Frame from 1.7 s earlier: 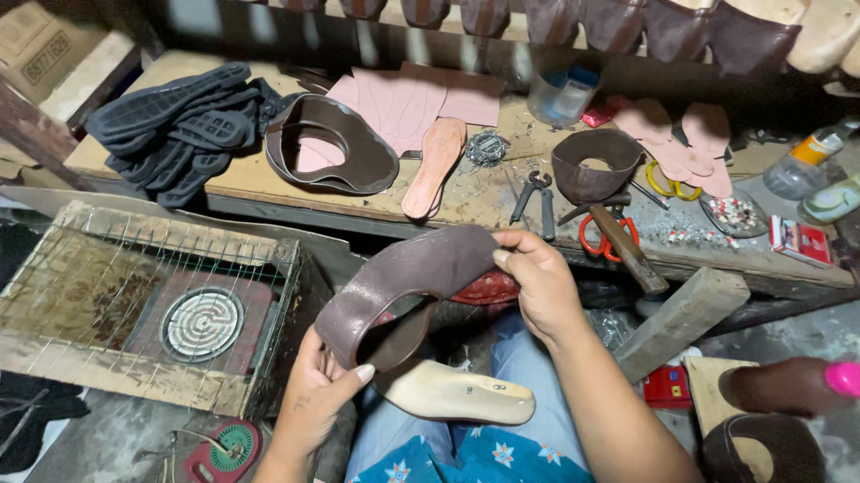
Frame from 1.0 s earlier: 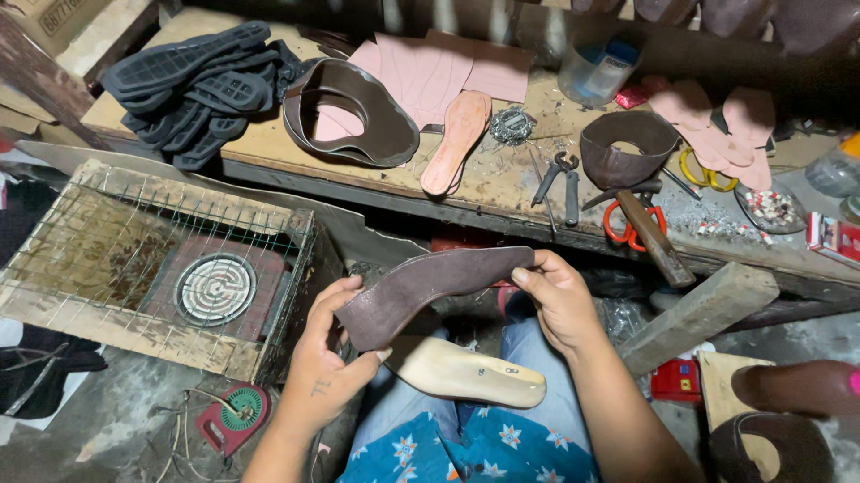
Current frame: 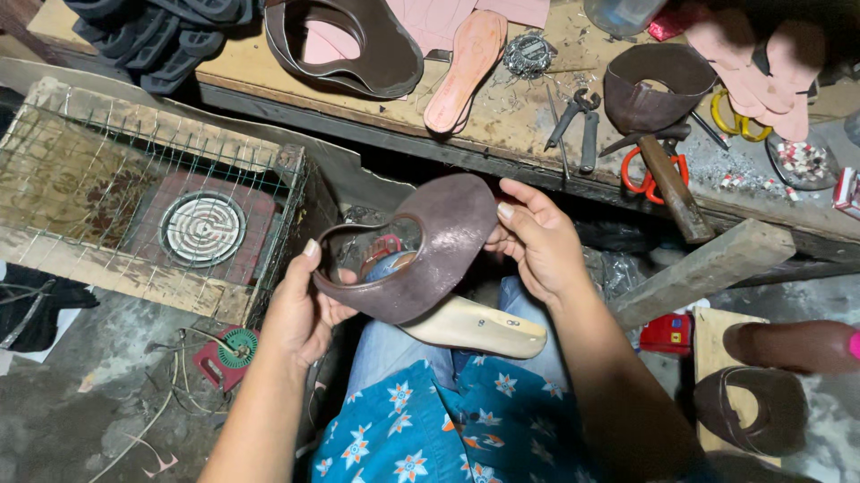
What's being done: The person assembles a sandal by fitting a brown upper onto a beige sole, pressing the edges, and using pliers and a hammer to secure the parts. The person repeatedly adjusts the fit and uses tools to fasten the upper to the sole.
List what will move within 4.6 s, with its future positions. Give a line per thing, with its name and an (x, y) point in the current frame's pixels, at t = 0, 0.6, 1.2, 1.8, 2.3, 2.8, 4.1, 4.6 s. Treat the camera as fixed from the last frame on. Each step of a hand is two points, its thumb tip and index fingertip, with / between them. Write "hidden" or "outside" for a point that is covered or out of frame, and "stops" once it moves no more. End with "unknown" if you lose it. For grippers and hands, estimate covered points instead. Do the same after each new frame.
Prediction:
brown leather shoe upper: (410, 252) (367, 225) (414, 230) (190, 210) (77, 338) (225, 249) (218, 233) (215, 232)
beige wooden shoe last with pink insole: (473, 329) (462, 323) (467, 328) (468, 320) (475, 302) (474, 302) (471, 311) (467, 314)
left hand: (309, 247)/(339, 258) (276, 248)/(318, 244) (325, 272)/(328, 237) (183, 308)/(179, 286) (97, 398)/(110, 381) (201, 292)/(211, 286) (192, 274)/(214, 263) (189, 272)/(212, 252)
right hand: (506, 209)/(501, 185) (481, 298)/(466, 273) (493, 207)/(481, 201) (463, 287)/(453, 258) (475, 282)/(467, 259) (476, 288)/(468, 263) (475, 286)/(471, 265) (478, 286)/(475, 265)

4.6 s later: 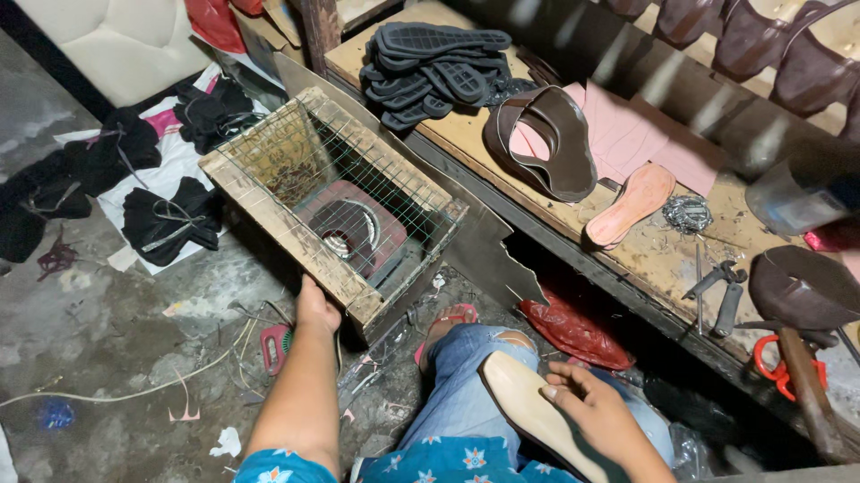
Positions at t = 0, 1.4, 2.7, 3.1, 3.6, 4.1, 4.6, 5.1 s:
brown leather shoe upper: (341, 235) (305, 257) (563, 405) (554, 393) (534, 407) (535, 410) (572, 431) (572, 430)
beige wooden shoe last with pink insole: (544, 413) (554, 415) (554, 408) (554, 408) (534, 398) (534, 403) (582, 426) (580, 422)
left hand: (306, 257)/(329, 249) (266, 266)/(289, 269) (497, 336)/(515, 342) (481, 345)/(492, 321) (469, 349)/(454, 334) (466, 360)/(465, 346) (513, 379)/(515, 376) (504, 373)/(510, 370)
right hand: (550, 392)/(551, 370) (536, 414)/(529, 385) (655, 433)/(650, 419) (645, 441)/(638, 426) (615, 446)/(610, 450) (620, 453)/(617, 456) (656, 472)/(650, 469) (652, 473)/(648, 470)

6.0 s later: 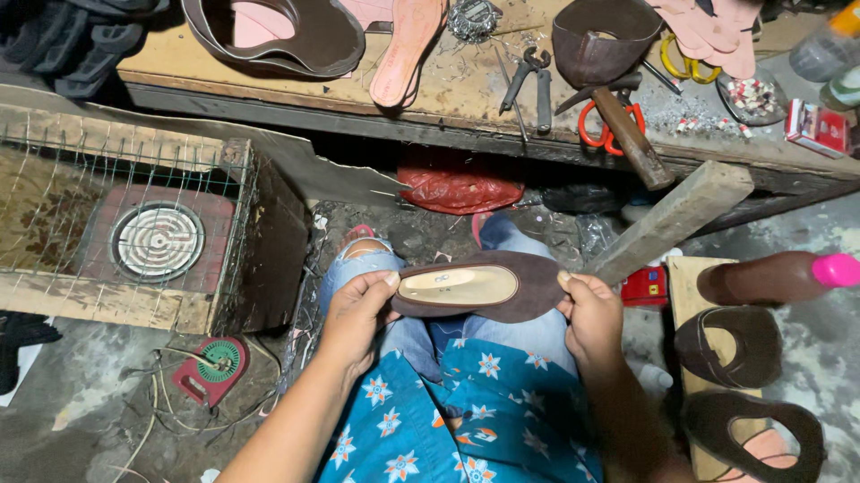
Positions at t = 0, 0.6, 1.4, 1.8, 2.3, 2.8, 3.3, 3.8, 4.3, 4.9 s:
brown leather shoe upper: (477, 286) (482, 330) (448, 328) (399, 269) (353, 252) (361, 256) (374, 265) (384, 272) stops
beige wooden shoe last with pink insole: (460, 286) (485, 370) (449, 376) (404, 284) (356, 260) (360, 259) (351, 266) (358, 264) stops
left hand: (390, 277)/(398, 278) (454, 315)/(470, 313) (454, 247)/(450, 231) (349, 183)/(354, 188) (281, 194)/(291, 191) (296, 196)/(307, 194) (321, 214)/(345, 209) (341, 211)/(364, 211) (353, 211)/(373, 213) (349, 209)/(371, 213)
right hand: (566, 279)/(562, 279) (513, 212)/(510, 213) (444, 208)/(441, 206) (461, 229)/(447, 222) (442, 289)/(423, 282) (439, 302)/(421, 284) (434, 307)/(432, 309) (431, 314)/(435, 314) (437, 316)/(425, 305) (442, 299)/(425, 311)

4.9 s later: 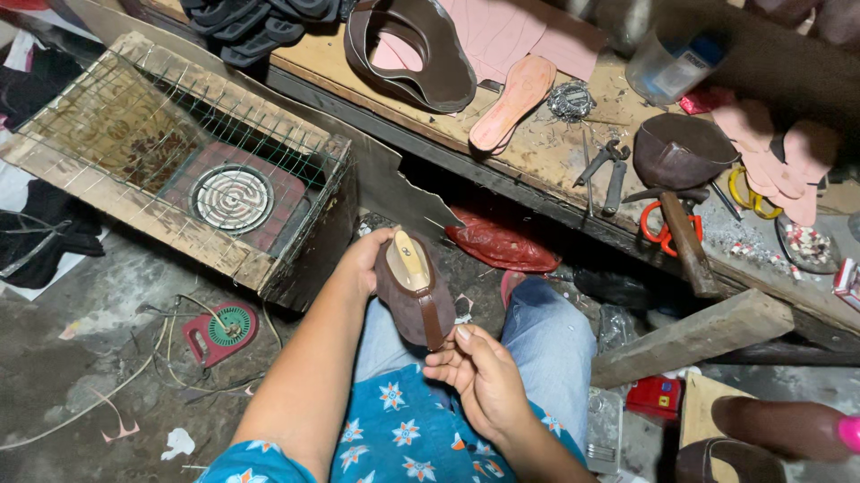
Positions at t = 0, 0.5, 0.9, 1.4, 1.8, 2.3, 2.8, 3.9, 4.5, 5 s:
brown leather shoe upper: (414, 290) (417, 308) (423, 298) (420, 296) (399, 256) (430, 271) (467, 303) (452, 305) (429, 286) (427, 275)
beige wooden shoe last with pink insole: (408, 264) (420, 311) (428, 299) (426, 296) (417, 278) (436, 261) (482, 299) (454, 305) (429, 286) (427, 275)
left hand: (402, 224)/(420, 234) (404, 233)/(405, 232) (392, 228)/(394, 228) (385, 231)/(387, 231) (373, 193)/(365, 192) (451, 274)/(434, 252) (488, 342)/(491, 296) (470, 283)/(476, 258) (438, 248)/(447, 224) (432, 240)/(438, 218)
right hand: (465, 330)/(446, 337) (459, 332)/(439, 328) (469, 347)/(466, 322) (467, 348)/(474, 318) (478, 331)/(490, 284) (465, 321)/(485, 254) (499, 287)/(501, 263) (488, 252)/(481, 237) (476, 286)/(472, 273) (592, 193)/(607, 186)

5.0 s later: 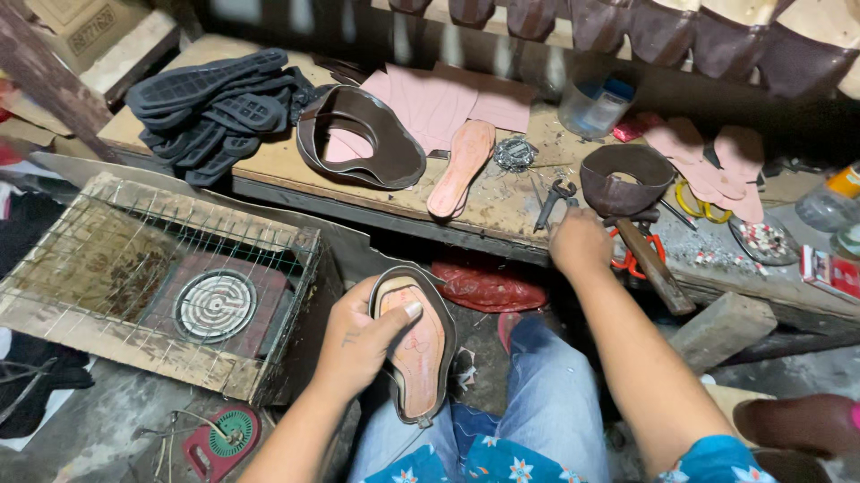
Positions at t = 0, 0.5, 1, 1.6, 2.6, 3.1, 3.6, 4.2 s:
brown leather shoe upper: (414, 345) (413, 349) (415, 349) (401, 342) hidden hidden (422, 318) (470, 359)
beige wooden shoe last with pink insole: (414, 345) (414, 349) (415, 349) (398, 341) hidden hidden (422, 318) (473, 359)
metal pincer pliers: (558, 201) (551, 196) (579, 222) (595, 227) outside outside outside (518, 383)
brown leather shoe upper: (626, 178) (626, 178) (626, 178) (621, 180) outside hidden hidden hidden
right hand: (558, 226)/(571, 216) (564, 200)/(570, 212) (563, 231)/(562, 223) (581, 243)/(589, 204) outside unknown

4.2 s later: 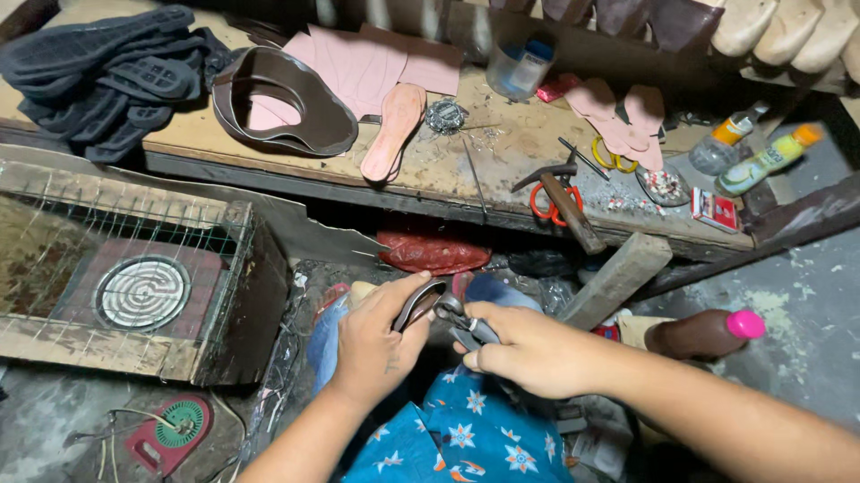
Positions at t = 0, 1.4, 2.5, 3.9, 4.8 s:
brown leather shoe upper: (418, 309) (383, 280) (378, 288) (380, 286) (416, 351)
beige wooden shoe last with pink insole: (421, 309) (382, 285) (386, 290) (382, 286) (416, 351)
metal pincer pliers: (461, 322) (394, 250) (397, 307) (457, 183) (457, 183)
wooden-handled hammer: (568, 211) (568, 211) (568, 211) (568, 211) (560, 327)
left hand: (427, 310)/(424, 276) (367, 247)/(373, 219) (374, 267)/(372, 250) (385, 292)/(363, 248) (448, 329)/(446, 333)
right hand: (471, 362)/(462, 342) (397, 272)/(416, 257) (399, 328)/(409, 300) (491, 201)/(506, 177) (526, 357)/(533, 347)

